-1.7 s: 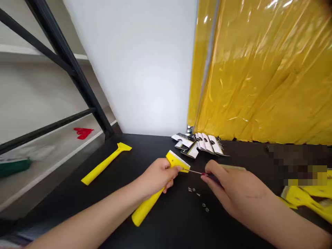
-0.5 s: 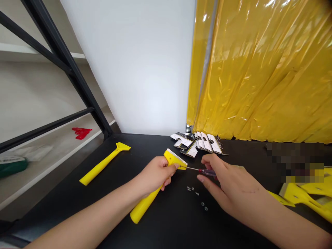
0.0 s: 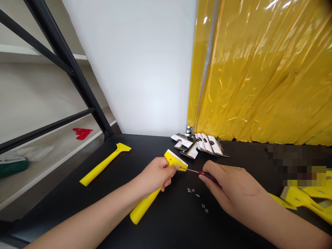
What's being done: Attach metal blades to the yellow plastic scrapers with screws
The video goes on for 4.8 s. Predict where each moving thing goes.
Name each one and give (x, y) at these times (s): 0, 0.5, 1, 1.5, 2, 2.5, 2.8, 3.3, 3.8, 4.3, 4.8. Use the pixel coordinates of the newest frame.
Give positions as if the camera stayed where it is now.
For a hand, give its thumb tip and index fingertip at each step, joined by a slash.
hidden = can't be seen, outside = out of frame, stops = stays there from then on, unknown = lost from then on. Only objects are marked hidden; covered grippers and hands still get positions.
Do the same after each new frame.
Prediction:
yellow scraper with blade: (156, 188) (155, 186) (153, 177) (160, 175) (161, 175) (162, 174) (162, 176) stops
left hand: (181, 166)/(172, 175) (179, 165)/(170, 174) (177, 158)/(168, 167) (178, 153)/(176, 158) (178, 158)/(178, 160) (178, 156)/(177, 155) (179, 157)/(178, 158) (180, 158)/(178, 160) (181, 159)/(179, 160) (183, 162)/(181, 162) (182, 161)/(180, 162)
right hand: (203, 177)/(210, 182) (203, 178)/(210, 188) (201, 173)/(202, 172) (206, 186)/(196, 190) (210, 194)/(193, 192) (208, 184)/(193, 183) (210, 190)/(192, 183) (210, 188)/(192, 185) (204, 184)/(200, 184) (203, 177)/(196, 178) (203, 191)/(192, 193)

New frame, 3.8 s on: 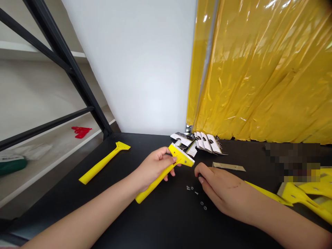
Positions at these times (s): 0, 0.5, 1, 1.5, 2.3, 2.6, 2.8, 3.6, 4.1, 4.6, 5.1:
yellow scraper with blade: (162, 175) (162, 176) (162, 176) (163, 176) (177, 196) (178, 198) (177, 193) (166, 178) stops
small dark-handled screwdriver: hidden hidden hidden hidden (215, 165) (216, 161) (217, 159) (219, 152) (209, 177) stops
left hand: (180, 157)/(178, 158) (182, 160)/(180, 160) (181, 160)/(179, 160) (182, 158)/(179, 161) (198, 182)/(193, 185) (201, 186)/(195, 187) (198, 180)/(193, 177) (178, 152)/(176, 158) (178, 150)/(175, 156) (179, 152)/(176, 158) (180, 152)/(177, 158)
right hand: (203, 181)/(199, 182) (202, 175)/(194, 176) (201, 189)/(191, 190) (199, 190)/(194, 191) (203, 167)/(205, 177) unknown

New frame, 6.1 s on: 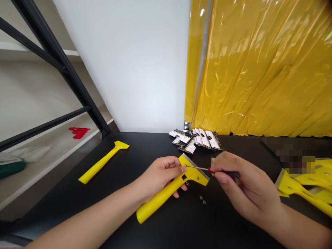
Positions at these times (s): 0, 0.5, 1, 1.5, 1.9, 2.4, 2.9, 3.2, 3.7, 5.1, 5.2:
yellow scraper with blade: (169, 191) (169, 191) (162, 185) (161, 184) (161, 182) (160, 182) (161, 181) (161, 183) (161, 181) (195, 167) (199, 164)
small dark-handled screwdriver: (212, 171) (210, 171) (201, 162) (201, 163) (201, 161) (200, 162) (200, 162) (201, 164) (200, 161) hidden hidden
small silver screw: (186, 165) (185, 165) (178, 154) (178, 155) (177, 153) (176, 154) (176, 154) (177, 155) (176, 154) hidden hidden
left hand: (190, 168)/(184, 172) (190, 169)/(184, 172) (183, 157)/(177, 161) (180, 157)/(176, 161) (179, 156)/(174, 160) (179, 157)/(175, 160) (179, 156)/(175, 160) (180, 157)/(176, 161) (178, 155)/(174, 160) (174, 150)/(166, 157) (177, 151)/(169, 158)
right hand: (216, 175)/(214, 175) (214, 176)/(210, 177) (205, 167)/(206, 166) (202, 167)/(207, 169) (202, 165)/(205, 168) (200, 165)/(204, 168) (199, 166)/(205, 170) (200, 166)/(207, 172) (200, 166)/(204, 171) (193, 176)/(193, 164) (198, 170)/(198, 165)

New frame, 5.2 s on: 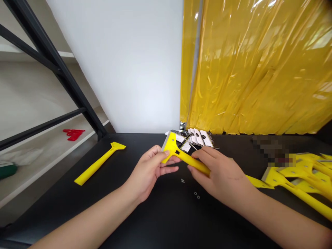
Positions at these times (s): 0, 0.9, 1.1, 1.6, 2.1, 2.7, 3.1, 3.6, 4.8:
yellow scraper with blade: (192, 161) (240, 159) (247, 159) (244, 157) (240, 155) stops
small dark-handled screwdriver: hidden hidden hidden (220, 147) (258, 129) hidden hidden hidden (201, 165)
yellow scraper handle: (99, 163) (113, 161) (127, 163) (159, 171) (158, 177) (158, 185) (156, 184) (158, 184) (159, 194)
metal blade: (221, 159) (221, 159) (221, 159) (221, 159) (221, 159) (221, 159) (214, 161) (209, 158) (182, 172)
yellow plastic clamp plate: (257, 183) (257, 183) (257, 183) (257, 183) (257, 183) (226, 175) (216, 176) (216, 176) hidden
left hand: (172, 150)/(165, 157) (123, 159)/(121, 151) (140, 158)/(139, 149) (176, 155)/(176, 157) (177, 159)/(176, 166) (181, 165)/(178, 176) (182, 165)/(179, 175) (182, 166)/(180, 174) (188, 177)/(185, 185)

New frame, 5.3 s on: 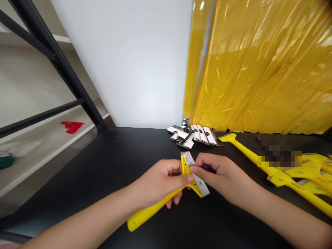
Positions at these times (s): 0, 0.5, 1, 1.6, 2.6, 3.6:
small dark-handled screwdriver: (206, 167) (210, 163) (218, 169) (204, 165) (200, 168) (207, 157)
yellow scraper handle: (165, 199) (162, 198) (159, 193) (160, 197) (161, 198) (164, 182)
metal blade: (197, 174) (194, 174) (191, 170) (189, 170) (199, 174) (198, 150)
yellow plastic clamp plate: hidden hidden (213, 176) (194, 172) (189, 174) (185, 158)
left hand: (198, 177)/(190, 184) (196, 178)/(188, 184) (192, 172)/(185, 179) (191, 178)/(189, 182) (195, 178)/(192, 183) (189, 162)/(183, 151)
right hand: (189, 168)/(199, 178) (197, 168)/(202, 174) (210, 175)/(217, 174) (191, 169)/(195, 176) (187, 173)/(194, 178) (195, 163)/(199, 168)

